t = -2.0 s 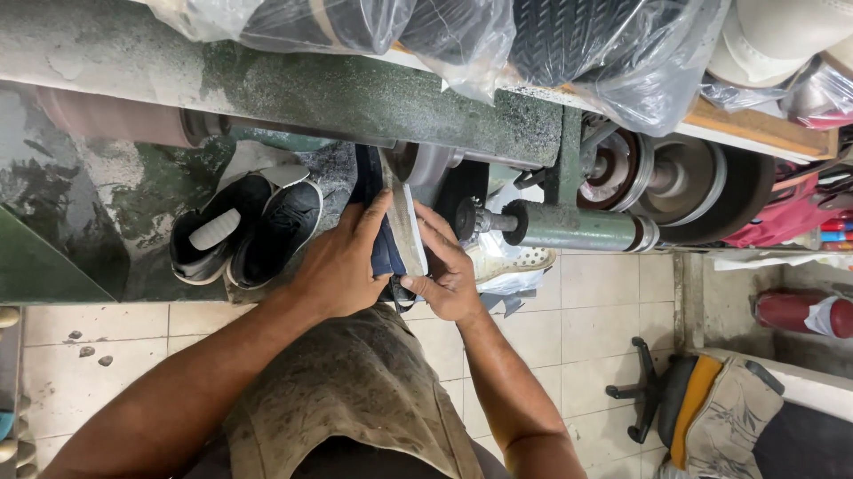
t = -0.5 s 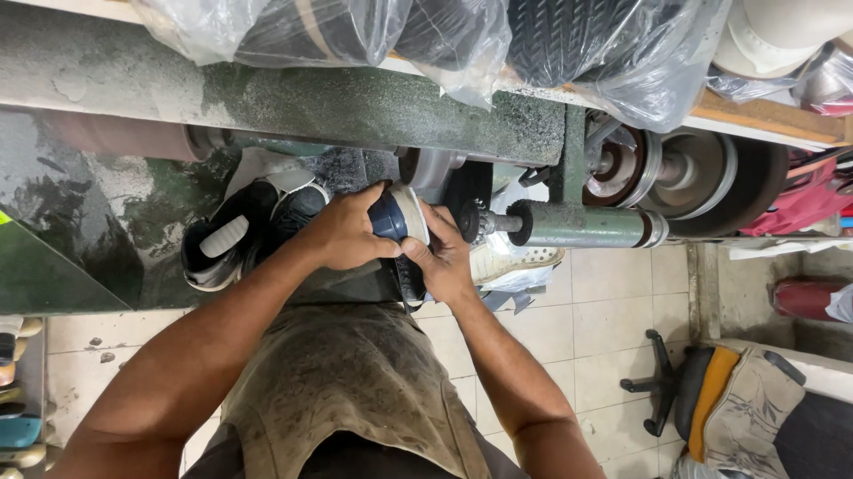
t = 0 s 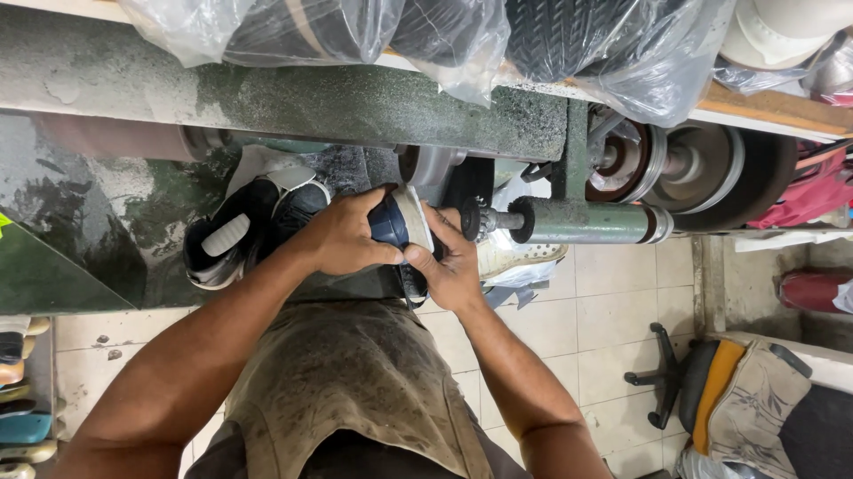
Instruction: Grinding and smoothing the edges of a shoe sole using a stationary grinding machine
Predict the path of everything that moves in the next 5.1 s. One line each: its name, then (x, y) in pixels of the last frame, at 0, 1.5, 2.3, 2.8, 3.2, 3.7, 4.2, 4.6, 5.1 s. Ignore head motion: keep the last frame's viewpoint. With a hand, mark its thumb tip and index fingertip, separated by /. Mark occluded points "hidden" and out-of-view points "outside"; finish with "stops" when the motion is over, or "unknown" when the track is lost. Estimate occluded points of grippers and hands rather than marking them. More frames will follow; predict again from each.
navy blue sneaker with white sole: (403, 229) (402, 251) (406, 259) (406, 263) (405, 249) (408, 266) (410, 275) (404, 268) (397, 266)
left hand: (404, 260)/(400, 192) (414, 237)/(393, 181) (413, 242)/(401, 184) (410, 235)/(401, 195) (403, 258)/(390, 191) (409, 237)/(403, 195) (406, 215)/(396, 211) (406, 230)/(403, 205) (407, 233)/(400, 188)
right hand: (409, 249)/(424, 205) (403, 254)/(413, 192) (401, 263)/(416, 196) (403, 255)/(414, 195) (410, 277)/(426, 204) (406, 261)/(420, 200) (400, 243)/(414, 197) (403, 258)/(418, 200) (400, 262)/(415, 201)

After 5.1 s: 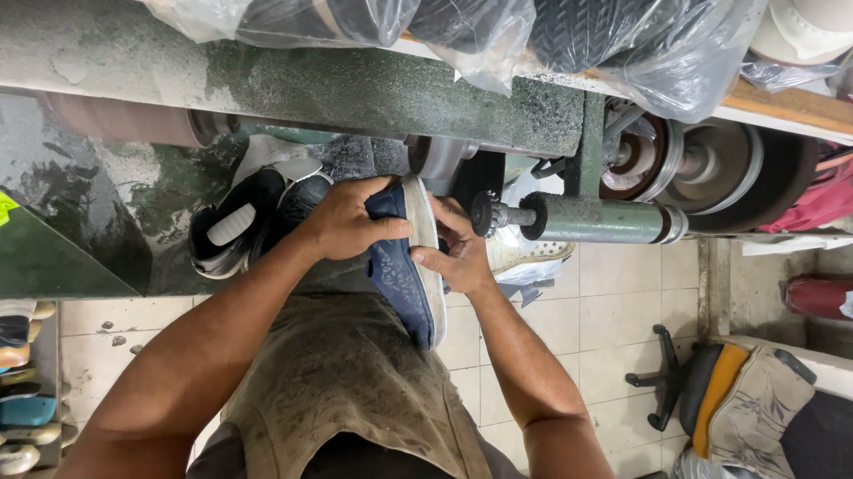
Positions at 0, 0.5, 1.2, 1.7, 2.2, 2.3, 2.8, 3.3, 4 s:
navy blue sneaker with white sole: (405, 261) (406, 269) (398, 260) (399, 265) (404, 266) (403, 266) (401, 263) (407, 273) (411, 285)
left hand: (417, 227)/(411, 181) (406, 212)/(400, 199) (413, 233)/(403, 178) (409, 215)/(403, 183) (392, 194)/(390, 184) (407, 210)/(405, 195) (412, 223)/(408, 182) (397, 196)/(391, 193) (409, 195)/(402, 199)
right hand: (409, 257)/(425, 194) (404, 241)/(421, 192) (404, 260)/(424, 193) (405, 247)/(423, 194) (409, 235)/(425, 188) (403, 242)/(422, 187) (408, 256)/(426, 195) (405, 241)/(422, 192) (413, 245)/(429, 205)

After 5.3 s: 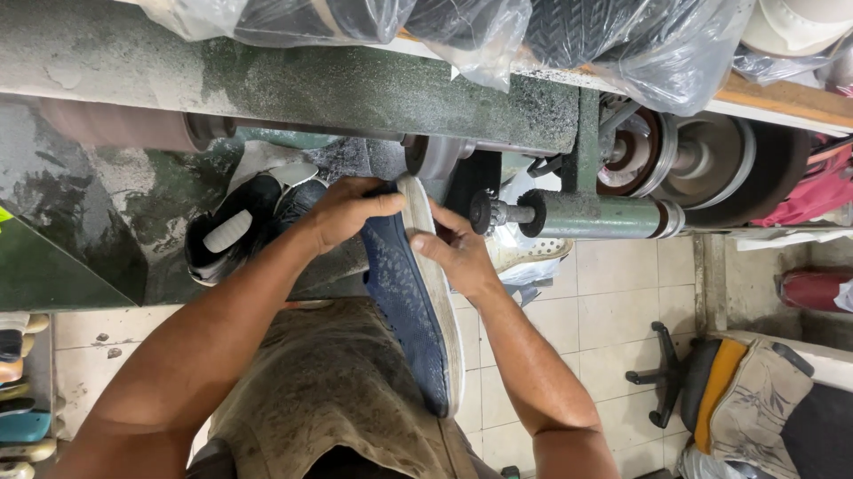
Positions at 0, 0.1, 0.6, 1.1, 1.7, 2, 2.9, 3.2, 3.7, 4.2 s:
navy blue sneaker with white sole: (413, 290) (412, 289) (412, 289) (416, 306) (415, 291) (417, 276) (417, 311) (416, 292) (417, 253) (362, 315)
left hand: (410, 200)/(400, 209) (409, 192)/(400, 203) (402, 187)/(397, 199) (403, 214)/(395, 188) (394, 177)/(398, 168) (392, 164)/(396, 162) (405, 195)/(404, 180) (395, 175)/(398, 172) (386, 153)/(389, 160) (342, 217)/(345, 197)
right hand: (410, 237)/(425, 196) (406, 237)/(417, 197) (422, 237)/(433, 200) (447, 246)/(428, 203) (437, 215)/(423, 191) (433, 198)/(416, 179) (446, 237)/(429, 205) (440, 216)/(422, 192) (426, 193)/(416, 183) (407, 248)/(410, 221)

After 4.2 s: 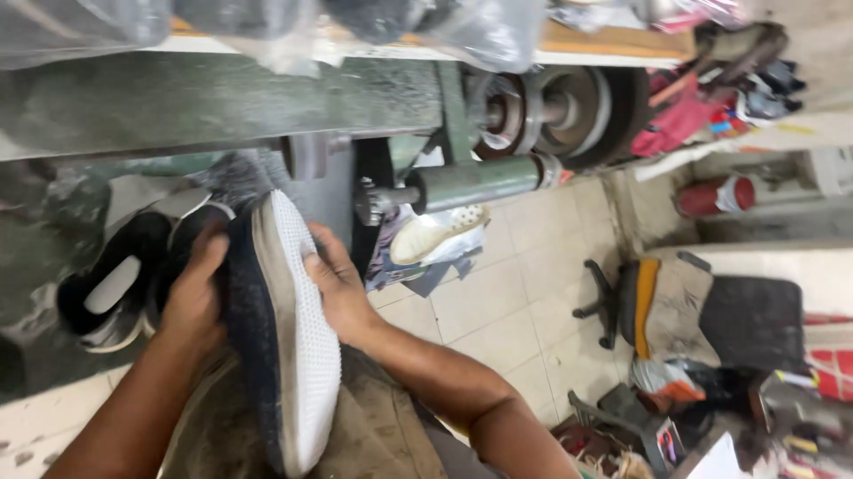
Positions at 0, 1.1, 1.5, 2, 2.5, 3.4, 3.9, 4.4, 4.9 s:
navy blue sneaker with white sole: (280, 330) (200, 342) (277, 318) (300, 329) (309, 310) (297, 254) (292, 257) (292, 244) (310, 322)
left hand: (226, 234)/(229, 212) (171, 342)/(248, 315) (261, 304)/(290, 312) (304, 321)/(307, 322) (307, 290)/(313, 289) (273, 217)/(298, 222) (269, 218)/(299, 221) (264, 205)/(294, 207) (298, 294)/(326, 295)
right hand: (311, 249)/(310, 221) (457, 211)/(451, 213) (317, 219)/(308, 206) (319, 216)/(308, 199) (309, 206)/(297, 195) (304, 180)/(299, 194) (298, 183)/(294, 198) (305, 178)/(299, 191) (316, 211)/(306, 200)

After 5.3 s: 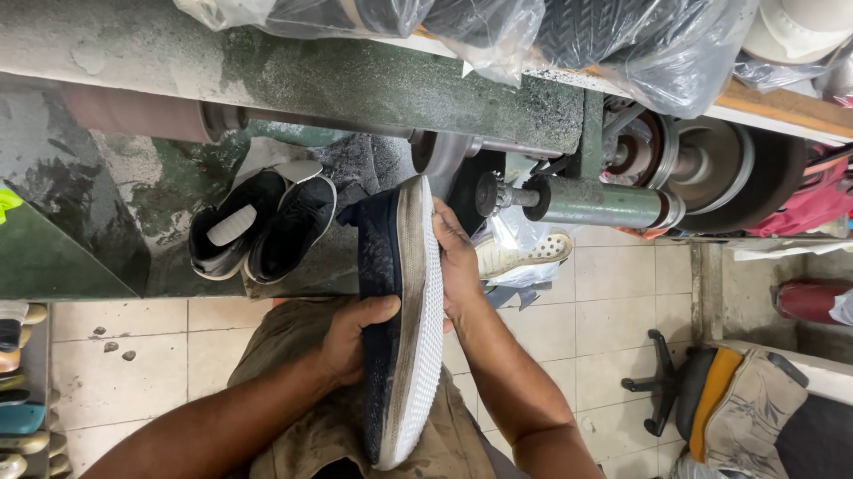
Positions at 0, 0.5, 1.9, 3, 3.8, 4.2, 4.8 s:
navy blue sneaker with white sole: (400, 319) (399, 305) (400, 227) (383, 237) (405, 259) (407, 239) (408, 226)
left hand: (409, 308)/(425, 306) (402, 285)/(417, 288) (399, 186)/(416, 193) (395, 211)/(397, 221) (412, 226)/(419, 236) (410, 208)/(421, 214) (409, 189)/(412, 195)
right hand: (436, 213)/(428, 194) (433, 208)/(424, 192) (419, 174)/(412, 183) (408, 177)/(420, 180) (386, 349)/(442, 271) (395, 311)/(442, 249) (400, 287)/(438, 230)

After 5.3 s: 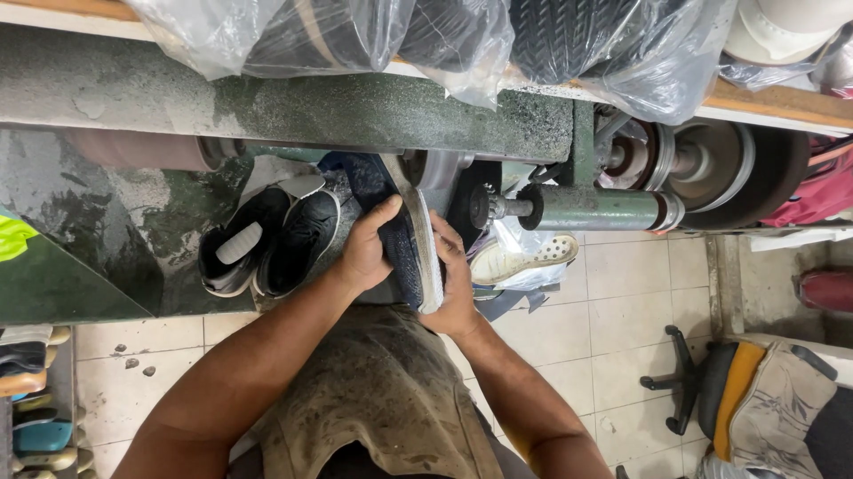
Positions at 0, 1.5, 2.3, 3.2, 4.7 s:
navy blue sneaker with white sole: (401, 229) (401, 225) (401, 224) (398, 215) (397, 207)
left hand: (405, 194)/(403, 198) (410, 189)/(399, 195) (407, 188)/(400, 196) (396, 180)/(393, 190) (380, 172)/(394, 191)
right hand: (396, 290)/(432, 232) (391, 273)/(427, 225) (394, 273)/(424, 224) (405, 264)/(422, 218) (412, 247)/(419, 201)

